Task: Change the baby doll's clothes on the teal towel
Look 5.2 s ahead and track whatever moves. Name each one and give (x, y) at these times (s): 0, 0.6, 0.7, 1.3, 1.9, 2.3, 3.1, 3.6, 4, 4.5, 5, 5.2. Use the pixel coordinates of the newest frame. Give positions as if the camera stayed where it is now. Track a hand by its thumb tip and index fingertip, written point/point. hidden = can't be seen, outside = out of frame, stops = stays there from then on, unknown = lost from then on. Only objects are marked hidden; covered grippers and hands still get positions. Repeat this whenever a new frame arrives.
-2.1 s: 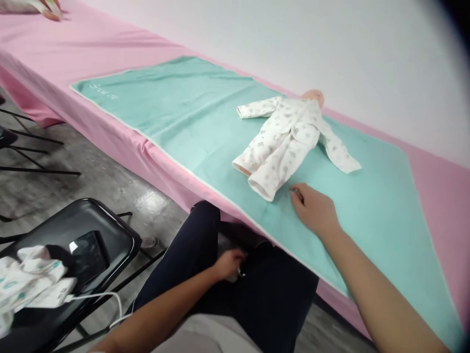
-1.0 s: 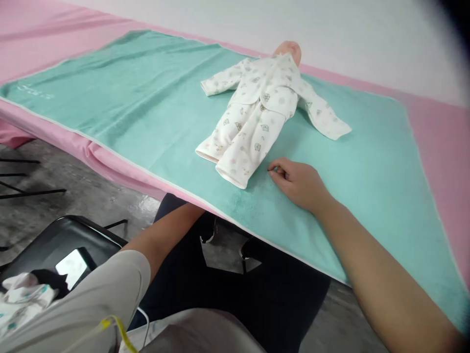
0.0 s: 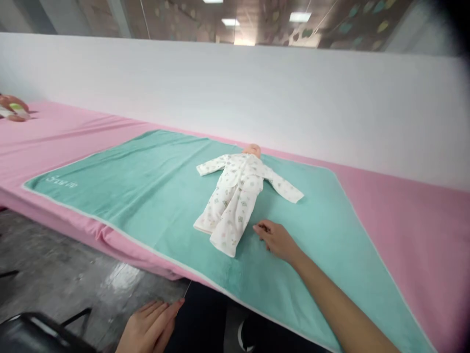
baby doll: (242, 176) (242, 179) (244, 179) (258, 198) (256, 197) (252, 199) stops
white printed baby shirt: (243, 172) (245, 172) (246, 173) (255, 194) (255, 194) (251, 196) (253, 199) (252, 199) (252, 198) (254, 192) stops
white printed baby pants: (228, 213) (227, 215) (231, 218) (274, 255) (254, 249) (245, 255) stops
left hand: (168, 317)/(184, 304) (231, 172)/(228, 179) (233, 175)/(230, 182) (245, 182)/(244, 176) (260, 174)/(265, 169) (252, 177)/(258, 173) (252, 187)/(260, 182) (250, 186)/(260, 182) (251, 186)/(260, 184) (248, 198)/(256, 198) stops
right hand: (257, 225)/(258, 233) (254, 193)/(253, 191) (258, 195)/(256, 192) (287, 186)/(285, 197) (275, 189)/(274, 196) (255, 176)/(256, 183) (264, 183)/(264, 194) (260, 189)/(261, 197) (261, 187)/(264, 196) (251, 205)/(260, 213) (253, 207)/(257, 214) (254, 208)/(259, 216)

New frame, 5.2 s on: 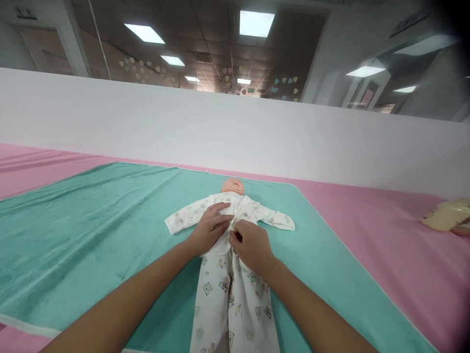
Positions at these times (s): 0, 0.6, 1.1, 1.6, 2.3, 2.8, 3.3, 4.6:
baby doll: (231, 224) (231, 224) (231, 224) (231, 224) (231, 224) (226, 221) (249, 215) (240, 215)
white printed baby shirt: (233, 217) (234, 216) (233, 214) (232, 204) (253, 211) (247, 210) (215, 220) (269, 221)
left hand: (226, 221)/(235, 219) (224, 221)/(233, 222) (221, 227)/(230, 231) (195, 200)/(195, 207) (208, 210)/(213, 201) (202, 213)/(202, 203) (195, 216)/(197, 207) (194, 202)/(195, 211)
right hand: (235, 232)/(241, 240) (235, 228)/(241, 236) (240, 218)/(247, 229) (269, 212)/(272, 219) (220, 209)/(219, 198) (208, 216)/(206, 213) (224, 201)/(221, 197) unknown

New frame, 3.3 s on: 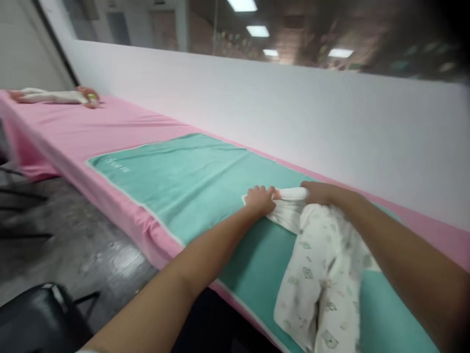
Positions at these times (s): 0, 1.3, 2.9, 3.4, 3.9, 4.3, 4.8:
baby doll: (329, 224) (315, 219) stops
white printed baby shirt: (290, 214) (364, 243) (363, 242) (366, 243) (363, 243) (367, 243) (358, 245)
left hand: (270, 203)/(272, 194) (274, 189)/(271, 198) (279, 192)/(277, 199) (281, 194)/(278, 199) (281, 192)/(279, 193) (348, 220)/(345, 214) (349, 236)/(351, 228)

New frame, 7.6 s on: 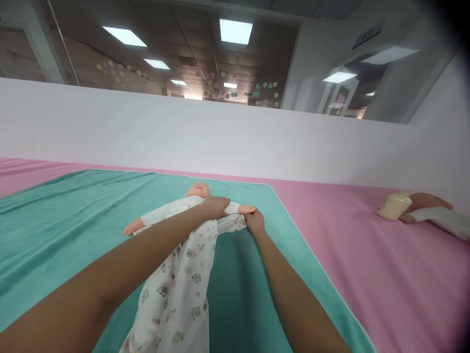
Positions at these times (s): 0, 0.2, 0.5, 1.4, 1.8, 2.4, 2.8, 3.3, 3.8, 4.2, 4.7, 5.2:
baby doll: (191, 219) (181, 198) stops
white printed baby shirt: (228, 225) (226, 224) (223, 223) (202, 215) stops
white printed baby pants: (178, 286) (178, 286) (178, 286) (162, 263) (156, 267) (163, 266) (156, 273) (164, 258) (165, 263) (166, 258) (165, 252) (161, 251)
left hand: (228, 215)/(228, 206) (220, 201)/(220, 197) (167, 211)/(170, 211) (176, 225)/(174, 221) unknown
right hand: (246, 211)/(244, 212) (250, 213)/(246, 212) (248, 214)/(248, 208) (205, 222)/(212, 215) (201, 244)/(213, 239) (210, 225)/(213, 231) (196, 258)/(204, 234) (206, 232)/(207, 231) (200, 244)/(202, 244) (197, 257)/(200, 232) (187, 265)/(194, 241) (195, 255)/(187, 248)

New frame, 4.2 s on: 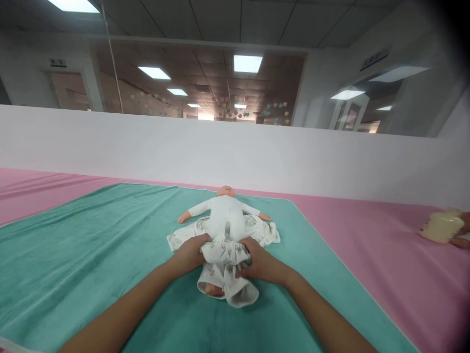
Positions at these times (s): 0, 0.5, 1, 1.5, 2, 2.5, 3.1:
white printed baby pants: (227, 272) (225, 269) (224, 268) (209, 311) (211, 278) (175, 263) (181, 271)
left hand: (210, 253)/(211, 249) (214, 290)/(222, 241) (219, 279)/(221, 266) (183, 339)/(212, 296) (196, 227)/(197, 227) (163, 212)/(153, 202) (199, 234)/(200, 224)
right hand: (238, 275)/(237, 247) (229, 282)/(233, 256) (236, 272)/(228, 263) (223, 321)/(229, 300) (246, 244)/(244, 245) (243, 243)/(241, 248) (247, 232)/(246, 230)

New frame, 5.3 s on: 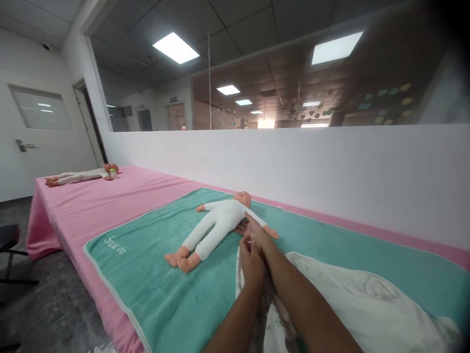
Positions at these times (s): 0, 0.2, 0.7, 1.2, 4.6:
white printed baby shirt: (349, 299) (349, 299) (332, 297) (329, 294) outside
white printed baby pants: (273, 319) (273, 312) (262, 312) outside outside
left hand: (253, 241)/(250, 235) (261, 244)/(252, 233) (260, 253)/(248, 244) (309, 284)/(302, 263) unknown
right hand: (241, 212)/(236, 218) (297, 238)/(294, 239) (421, 316)/(419, 312) (411, 325)/(382, 310) outside

